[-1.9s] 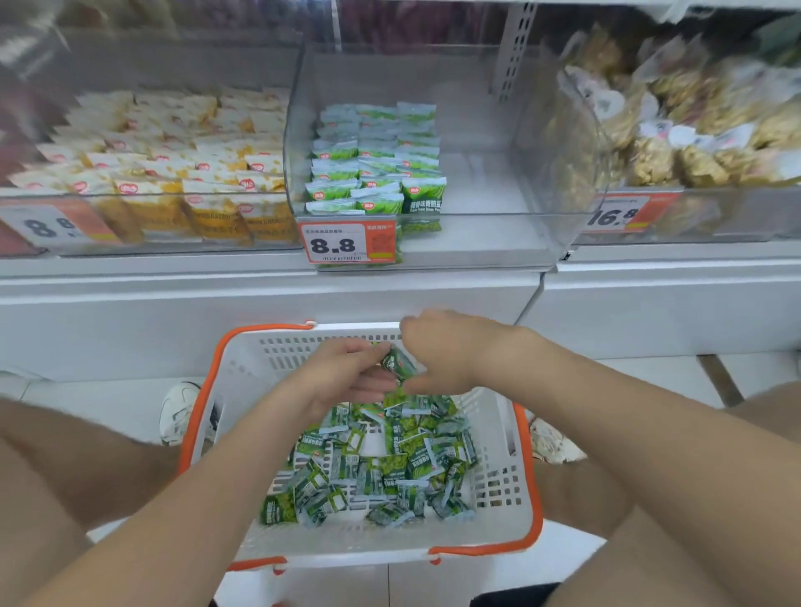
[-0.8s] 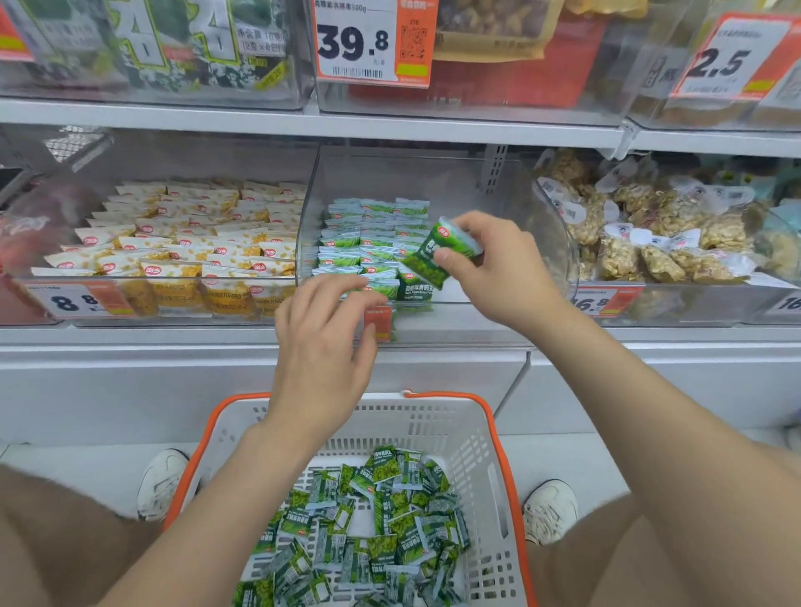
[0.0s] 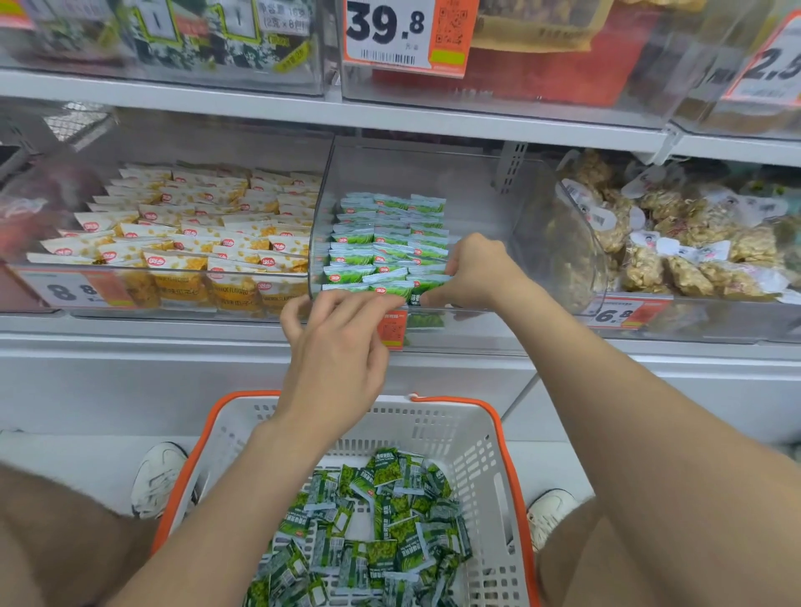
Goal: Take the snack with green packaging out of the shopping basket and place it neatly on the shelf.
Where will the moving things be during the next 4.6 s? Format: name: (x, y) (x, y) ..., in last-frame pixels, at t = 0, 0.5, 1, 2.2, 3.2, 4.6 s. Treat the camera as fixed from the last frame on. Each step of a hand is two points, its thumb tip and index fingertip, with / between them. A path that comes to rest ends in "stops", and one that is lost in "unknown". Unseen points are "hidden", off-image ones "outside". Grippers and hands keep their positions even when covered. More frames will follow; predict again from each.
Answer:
green snack packet: hidden hidden hidden (391, 408) (439, 289) (429, 327)
left hand: (373, 338)/(399, 301) (366, 365)/(370, 362) (297, 569)/(312, 569) (388, 424)/(382, 397) (379, 321)/(387, 296) (297, 554)/(294, 560)
right hand: (421, 303)/(452, 277) (414, 363)/(413, 362) (404, 515)/(396, 522) (395, 417)/(418, 393) (440, 293)/(445, 271) (398, 522)/(393, 529)

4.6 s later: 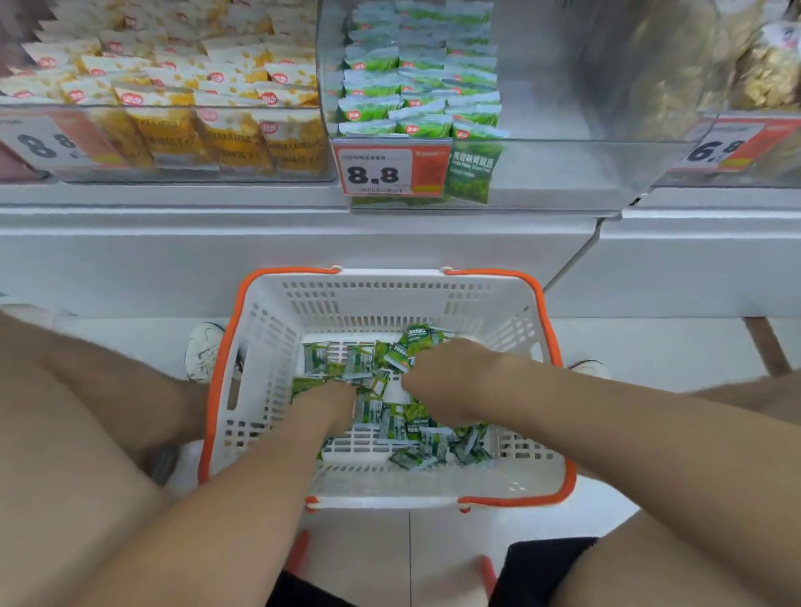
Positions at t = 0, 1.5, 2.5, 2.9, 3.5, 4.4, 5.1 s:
green snack packet: hidden (428, 305) (480, 127) (476, 140) (471, 163) stops
left hand: (341, 413)/(338, 417) (410, 304)/(424, 297) (411, 174)/(436, 137) (423, 163)/(423, 159) (419, 172)/(424, 158) (413, 440)/(419, 454) (396, 460)/(432, 454)
right hand: (437, 384)/(432, 390) (428, 295)/(430, 294) (489, 123)/(490, 114) (482, 153)/(484, 124) (466, 152)/(492, 136) (487, 402)/(475, 406) (477, 396)/(467, 399)

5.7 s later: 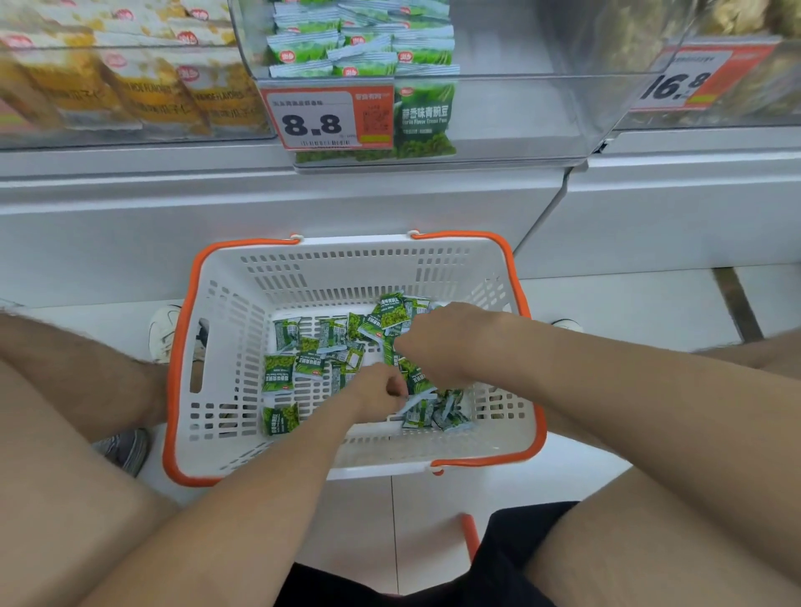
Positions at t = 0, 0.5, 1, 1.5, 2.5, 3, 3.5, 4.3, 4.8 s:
green snack packet: (408, 404) (412, 278) (426, 168) outside outside stops
left hand: (400, 401)/(402, 399) (403, 268)/(408, 272) (396, 142)/(403, 159) outside (409, 31)/outside outside (429, 209)/(385, 218) (387, 383)/(401, 375) (391, 352)/(389, 358)
right hand: (436, 351)/(424, 355) (418, 284)/(416, 270) (401, 194)/(447, 194) outside outside outside (477, 197)/(493, 219) (456, 310)/(444, 310) (454, 306)/(444, 311)

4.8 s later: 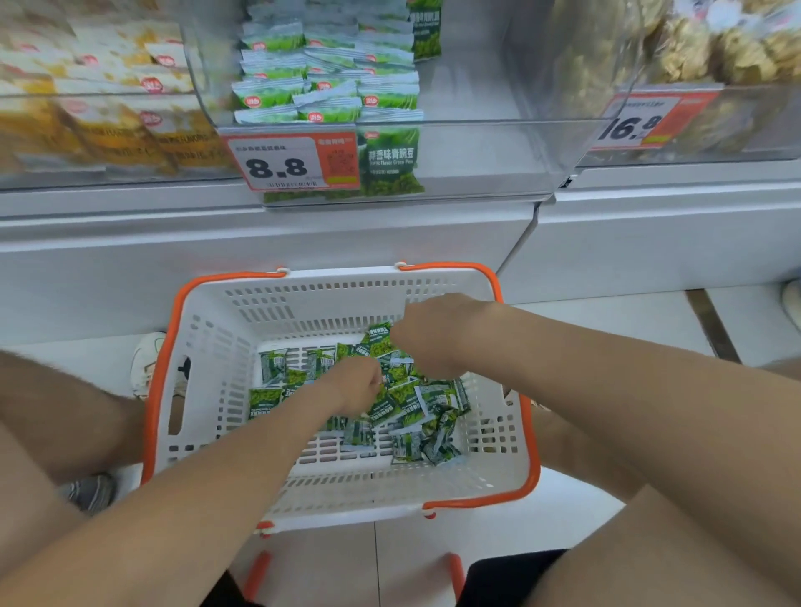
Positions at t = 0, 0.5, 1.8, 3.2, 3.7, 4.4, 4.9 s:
green snack packet: hidden (380, 303) (446, 60) (426, 29) stops
green snack packet: (405, 447) (405, 447) (405, 447) (405, 447) (405, 447) (399, 382) (392, 314)
left hand: (370, 385)/(367, 391) (354, 321)/(375, 292) (384, 50)/(363, 50) (404, 155)/(363, 178) (384, 400)/(374, 411) (402, 416)/(399, 417) (385, 304)/(390, 305)
right hand: (428, 341)/(419, 345) (382, 309)/(399, 286) (453, 37)/(461, 24) (458, 167)/(474, 196) (451, 362)/(446, 370) (441, 343)/(433, 346) (377, 348)/(397, 296)

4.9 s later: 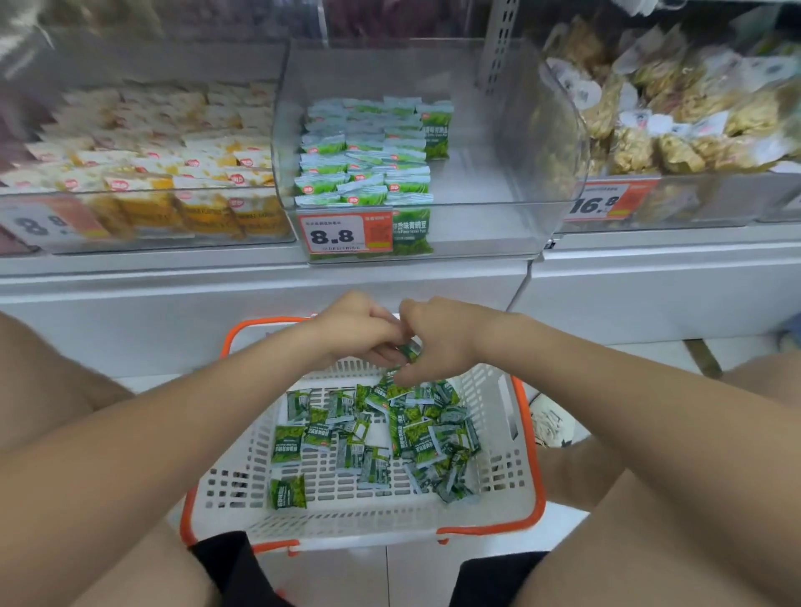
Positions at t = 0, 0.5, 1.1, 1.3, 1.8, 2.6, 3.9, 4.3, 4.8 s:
green snack packet: (408, 350) (404, 228) (447, 136) (448, 142) (437, 136) stops
green snack packet: (374, 469) (374, 469) (374, 469) (374, 469) (374, 469) (374, 469) hidden (381, 401) (388, 308)
left hand: (402, 342)/(406, 344) (382, 201)/(356, 245) (387, 165)/(391, 167) (407, 157)/(394, 170) (414, 175)/(399, 154) (407, 165)/(408, 156) (363, 475)/(380, 460) (384, 411)/(388, 387) (393, 318)/(393, 296)
right hand: (396, 377)/(412, 335) (407, 241)/(397, 216) (447, 148)/(451, 142) (459, 147)/(467, 129) (451, 141)/(476, 82) (427, 160)/(439, 175) (428, 421)/(421, 424) (422, 382)/(415, 386) (387, 306)/(413, 304)

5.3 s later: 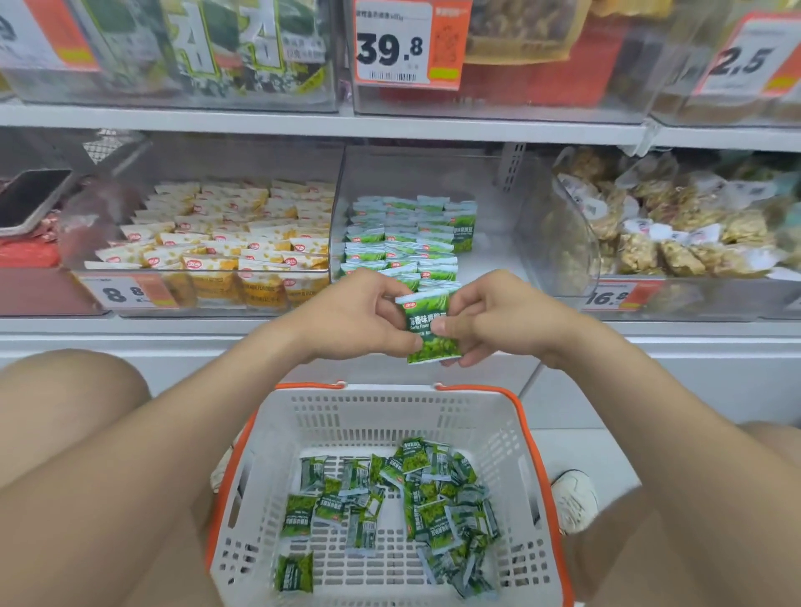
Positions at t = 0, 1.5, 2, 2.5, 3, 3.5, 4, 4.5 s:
green snack packet: (429, 325) (463, 244) stops
green snack packet: (294, 572) (294, 572) (294, 572) (294, 572) (294, 572) (294, 572) (312, 558) (387, 403)
left hand: (423, 345)/(416, 312) (412, 255)/(418, 252) (410, 250)/(415, 252) (435, 265)/(431, 262) (366, 466)/(355, 479) (310, 555)/(318, 545) (307, 543)/(317, 547) (386, 427)/(395, 411)
right hand: (431, 326)/(455, 336) (466, 236)/(488, 229) (453, 232)/(474, 240) (492, 224)/(473, 231) (439, 449)/(449, 455) (411, 513)/(409, 524) (407, 507)/(407, 518) (393, 414)/(441, 431)

